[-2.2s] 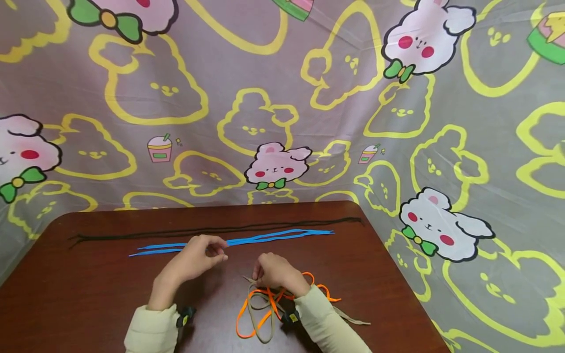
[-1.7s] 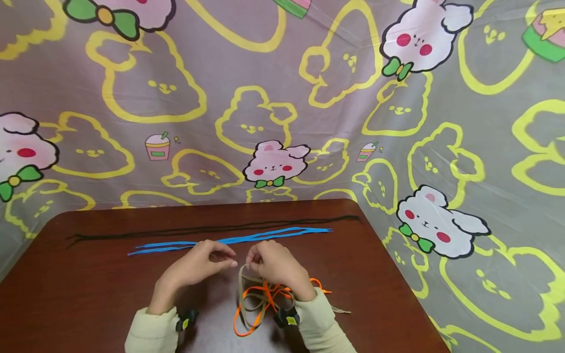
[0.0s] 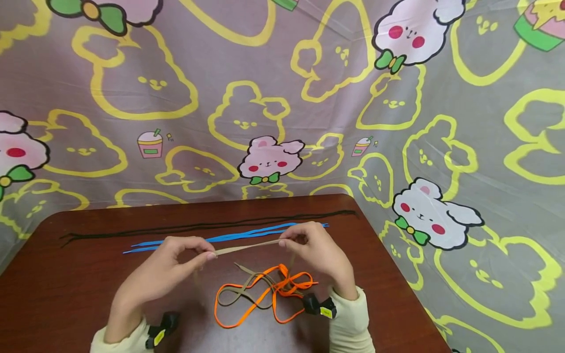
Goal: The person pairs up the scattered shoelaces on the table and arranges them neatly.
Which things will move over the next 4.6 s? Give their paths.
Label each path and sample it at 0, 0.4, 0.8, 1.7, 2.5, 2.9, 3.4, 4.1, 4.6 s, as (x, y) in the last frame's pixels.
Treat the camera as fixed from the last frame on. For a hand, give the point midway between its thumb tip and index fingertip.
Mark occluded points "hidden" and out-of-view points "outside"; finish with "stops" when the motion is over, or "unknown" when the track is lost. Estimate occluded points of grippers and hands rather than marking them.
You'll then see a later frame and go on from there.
tan shoelace: (248, 246) (247, 238) (244, 233) (244, 227) (240, 227) (238, 227) (235, 227) (232, 231) (229, 236)
left hand: (215, 258) (201, 246) (189, 239) (170, 228) (153, 226) (143, 225) (136, 227) (121, 234) (120, 247)
right hand: (279, 247) (289, 239) (298, 232) (314, 225) (322, 225) (324, 225) (329, 224) (331, 226) (331, 228)

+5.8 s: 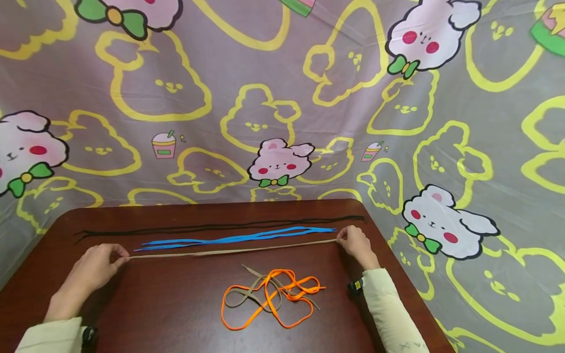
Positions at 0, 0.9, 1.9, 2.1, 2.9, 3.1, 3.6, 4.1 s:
tan shoelace: (256, 295) (256, 295) (256, 295) (256, 295) (256, 295) (256, 295) (253, 282) (251, 266)
left hand: (125, 259) (130, 263) (155, 256) (187, 259) (242, 282) (242, 284) (245, 282) (252, 273)
right hand: (338, 242) (339, 242) (327, 237) (303, 241) (261, 280) (263, 282) (258, 277) (252, 268)

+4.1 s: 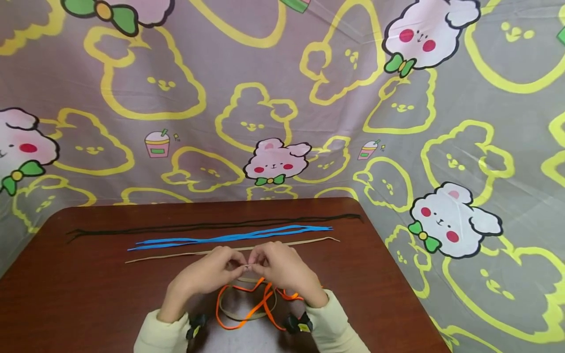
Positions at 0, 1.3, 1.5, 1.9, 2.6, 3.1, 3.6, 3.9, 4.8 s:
tan shoelace: (247, 267) (259, 254) (259, 250) (258, 246) (252, 238) (249, 234) (246, 225) (246, 223) (241, 222)
left hand: (248, 274) (236, 262) (231, 260) (223, 254) (210, 248) (197, 241) (181, 231) (172, 228) (143, 222)
right hand: (248, 269) (283, 257) (288, 253) (298, 241) (313, 233) (323, 227) (330, 221) (335, 219) (342, 218)

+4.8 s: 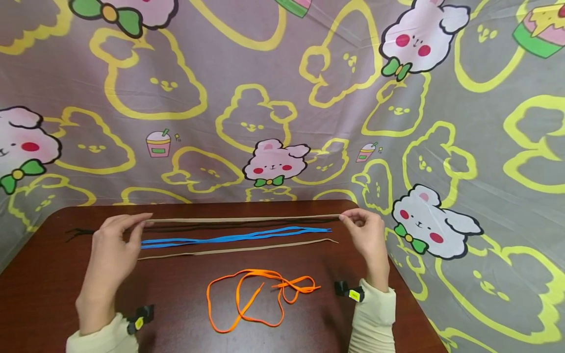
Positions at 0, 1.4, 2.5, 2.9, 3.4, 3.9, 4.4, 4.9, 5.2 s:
tan shoelace: (242, 220) (235, 225) (226, 234) (223, 242) (225, 249) stops
left hand: (144, 220) (113, 224) (102, 241) (102, 250) (111, 255) (114, 263) (119, 262) (172, 258) (207, 266)
right hand: (342, 218) (347, 219) (342, 226) (338, 236) (338, 240) (336, 246) (335, 244) (280, 258) (262, 274)

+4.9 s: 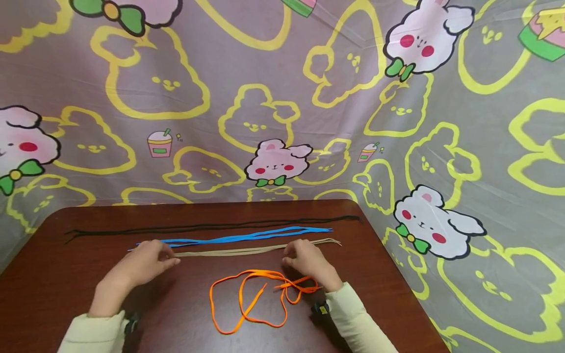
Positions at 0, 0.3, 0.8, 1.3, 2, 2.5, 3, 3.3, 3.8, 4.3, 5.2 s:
orange shoelace: (289, 282) (289, 282) (260, 290) (245, 287) (248, 272) (254, 262) (256, 258) (256, 252) (255, 244) (252, 242) (243, 240)
left hand: (174, 260) (210, 268) (225, 272) (239, 280) (241, 281) (234, 273) (221, 270) (213, 264) (198, 251) (189, 245) (155, 242)
right hand: (283, 259) (265, 275) (258, 293) (251, 290) (257, 274) (277, 263) (291, 256) (298, 251) (312, 242) (316, 240) (328, 237)

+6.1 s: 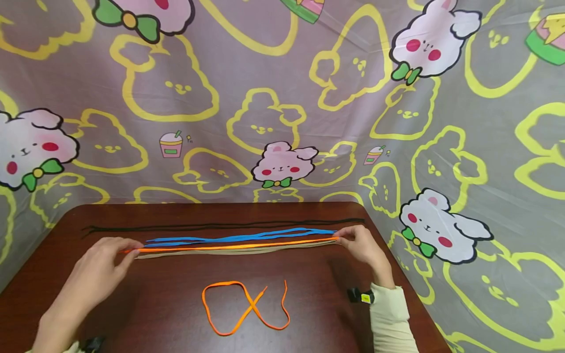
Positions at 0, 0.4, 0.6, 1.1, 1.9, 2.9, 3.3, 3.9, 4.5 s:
orange shoelace: (240, 247) (237, 248) (235, 252) (233, 255) (234, 263) stops
left hand: (139, 253) (131, 255) (128, 257) (120, 261) (120, 268) (127, 270) (130, 269) (194, 302) (201, 318)
right hand: (336, 240) (337, 242) (339, 244) (342, 249) (344, 255) (347, 256) (341, 251) (249, 299) (237, 340)

